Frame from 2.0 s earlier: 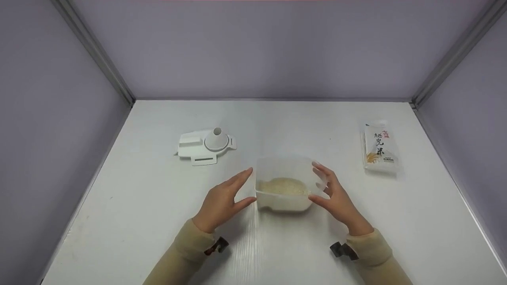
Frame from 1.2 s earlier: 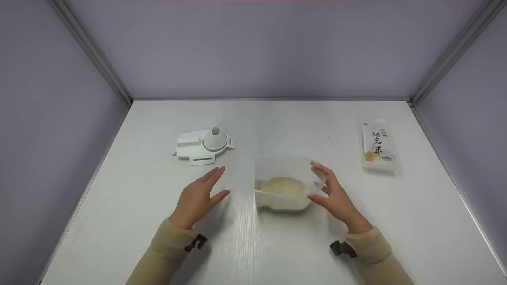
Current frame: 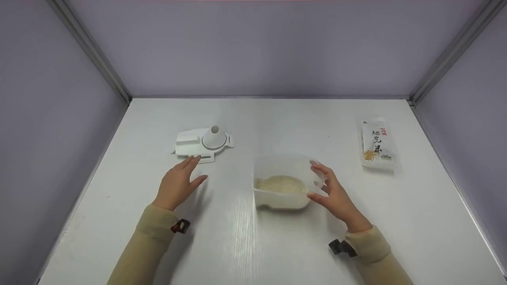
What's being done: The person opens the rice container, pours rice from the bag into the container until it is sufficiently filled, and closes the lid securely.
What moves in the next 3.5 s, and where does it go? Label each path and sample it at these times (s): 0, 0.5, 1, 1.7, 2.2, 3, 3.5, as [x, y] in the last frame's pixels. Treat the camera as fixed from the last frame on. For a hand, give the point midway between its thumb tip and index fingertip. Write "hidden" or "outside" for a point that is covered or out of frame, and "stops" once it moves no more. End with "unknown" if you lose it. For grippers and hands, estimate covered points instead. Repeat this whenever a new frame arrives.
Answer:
left hand: [202, 167] [197, 161] [195, 151] [194, 143] [195, 142] [189, 141] [187, 136]

